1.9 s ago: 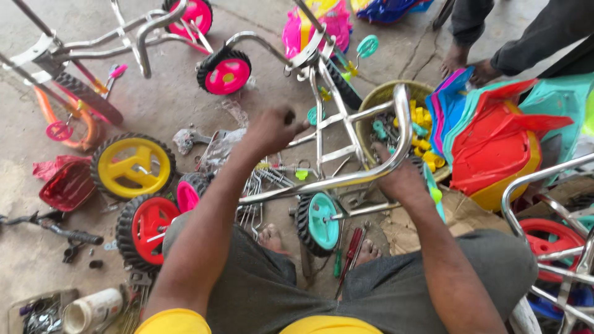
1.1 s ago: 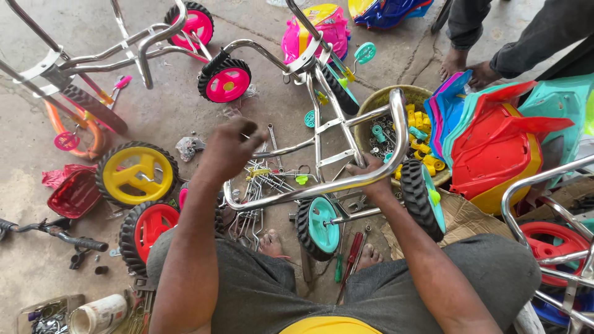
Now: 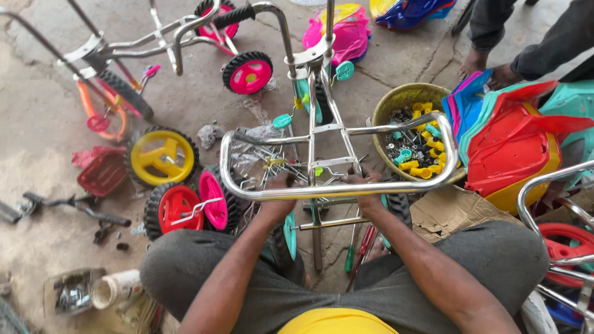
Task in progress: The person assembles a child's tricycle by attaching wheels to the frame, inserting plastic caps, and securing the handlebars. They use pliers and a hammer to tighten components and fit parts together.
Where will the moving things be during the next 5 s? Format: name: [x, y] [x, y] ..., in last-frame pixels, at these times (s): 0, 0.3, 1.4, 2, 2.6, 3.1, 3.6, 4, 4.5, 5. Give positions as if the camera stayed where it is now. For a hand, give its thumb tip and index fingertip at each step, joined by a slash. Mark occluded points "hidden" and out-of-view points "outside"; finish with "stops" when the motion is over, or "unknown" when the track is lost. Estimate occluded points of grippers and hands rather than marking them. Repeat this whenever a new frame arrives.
tricycle with teal wheels: [330, 139] [328, 143] [327, 149] [321, 161] [321, 160] [337, 156] [340, 150] [329, 151] [325, 143] [305, 140]
left hand: [303, 185]/[295, 181] [319, 192]/[308, 187] [313, 187]/[312, 193] [302, 193]/[300, 198] [300, 194]/[301, 190] [330, 183]/[328, 186] [333, 180]/[329, 174] [331, 168]/[329, 178] [327, 168]/[323, 174] [314, 160]/[309, 179]
right hand: [344, 179]/[347, 177] [340, 180]/[343, 182] [334, 198]/[345, 191] [327, 205]/[335, 195] [324, 197]/[327, 189] [350, 175]/[347, 172] [351, 168]/[349, 173] [349, 167]/[347, 174] [349, 165]/[347, 172] [350, 157]/[345, 168]

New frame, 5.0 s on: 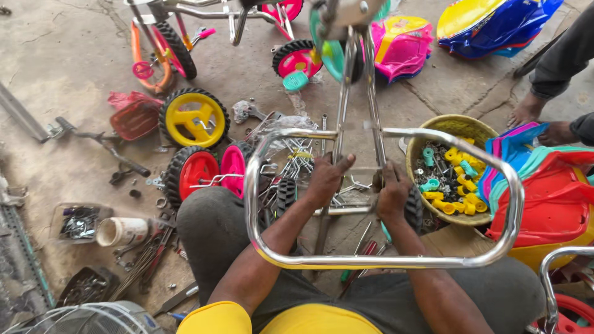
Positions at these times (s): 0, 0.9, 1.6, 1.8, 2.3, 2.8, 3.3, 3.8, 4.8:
tricycle with teal wheels: [358, 130] [336, 98] [154, 65] [113, 102] [52, 165] [55, 165] [71, 169] [95, 169] [95, 169]
left hand: [353, 156]/[342, 172] [322, 156]/[304, 164] [91, 88]/[94, 100] [31, 108]/[38, 118] outside outside [11, 180]/[21, 186] [237, 133]/[234, 124] outside
right hand: [388, 164]/[379, 174] [366, 146]/[359, 145] [341, 137]/[341, 142] [336, 137]/[334, 139] [309, 149]/[309, 150] [313, 160]/[314, 161] [308, 169]/[308, 162] [296, 141]/[298, 132] outside

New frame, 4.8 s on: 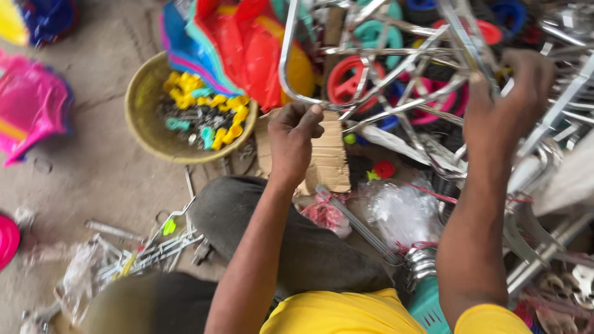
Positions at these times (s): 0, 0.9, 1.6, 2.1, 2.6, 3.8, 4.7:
bare chrome tricycle frame: [455, 107] [382, 123] [124, 198] outside [90, 249] [128, 223] [124, 228]
left hand: [315, 110]/[315, 116] [260, 132]/[268, 141] outside outside [42, 212]/[55, 222] [136, 215]/[117, 215] [134, 202]/[124, 200]
right hand: [475, 85]/[489, 77] [465, 80]/[477, 77] unknown

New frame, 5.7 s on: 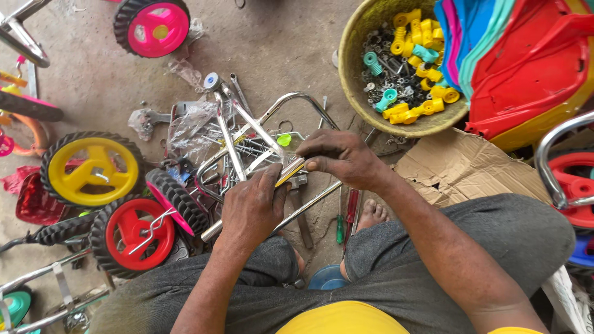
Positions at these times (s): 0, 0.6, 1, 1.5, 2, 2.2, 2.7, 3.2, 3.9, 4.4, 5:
bare chrome tricycle frame: [265, 162] [269, 166] [261, 173] [268, 179] [268, 179] [268, 179] [268, 179] [263, 176] [576, 205] outside hidden
left hand: [286, 187]/[279, 167] [294, 189]/[284, 169] [296, 185]/[289, 169] [587, 237]/[593, 224] [482, 199]/[487, 189] [316, 169]/[310, 159] [290, 195]/[278, 174] [239, 169]/[227, 161] [451, 206]/[479, 197] unknown
right hand: [307, 167]/[300, 154] [335, 137]/[330, 128] [317, 148]/[315, 139] outside [551, 175]/[560, 163] [476, 128]/[475, 119] [398, 95]/[404, 92] [348, 124]/[361, 105] outside outside outside

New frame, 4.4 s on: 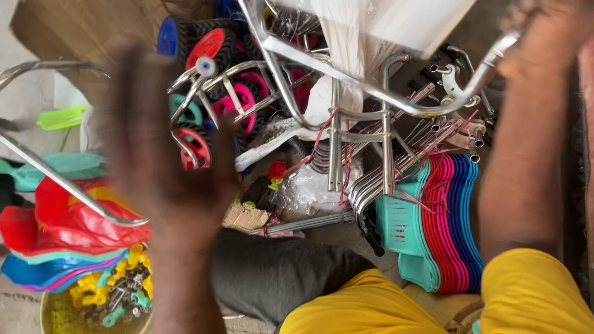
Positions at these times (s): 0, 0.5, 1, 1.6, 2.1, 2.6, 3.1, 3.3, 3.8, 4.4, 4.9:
bare chrome tricycle frame: [139, 111] [139, 111] [139, 111] [202, 94] [195, 82] [74, 169] outside outside outside outside outside
left hand: [226, 120]/[178, 88] [221, 144]/[209, 141] [130, 193]/[126, 196] [163, 175]/[141, 178] [139, 169]/[144, 167] outside outside outside outside outside outside
right hand: outside [446, 52]/[452, 51] unknown

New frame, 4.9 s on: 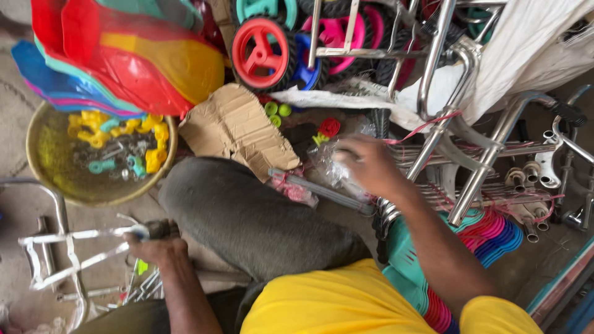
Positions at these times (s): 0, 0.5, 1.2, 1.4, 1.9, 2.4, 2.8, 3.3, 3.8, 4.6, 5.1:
bare chrome tricycle frame: [70, 252] [77, 221] [81, 235] [65, 256] [37, 294] [7, 296] outside [25, 287] [54, 259] [51, 260] [31, 273]
chrome handlebar with black grips: [461, 148] [472, 130] [517, 118] [536, 77] [159, 243] [118, 306] [95, 318] [122, 291] [156, 266] [169, 253] [179, 237]
left hand: [128, 236]/[143, 225] [127, 214]/[141, 193] [126, 218]/[140, 201] [112, 238]/[127, 225] [90, 309]/[109, 280] outside/[90, 300] outside/[67, 321] [137, 296]/[103, 295] [159, 283]/[138, 285] [170, 286]/[158, 301] [175, 276]/[158, 280]
right hand: [343, 148]/[341, 140] [541, 91]/[545, 85] [588, 69]/outside [536, 52]/[571, 24] [143, 198]/[118, 184] [47, 284]/[42, 282] [14, 306]/[10, 300] [82, 285]/[78, 271] [164, 272]/[145, 257] [205, 224]/[197, 223] [208, 234]/[203, 232]

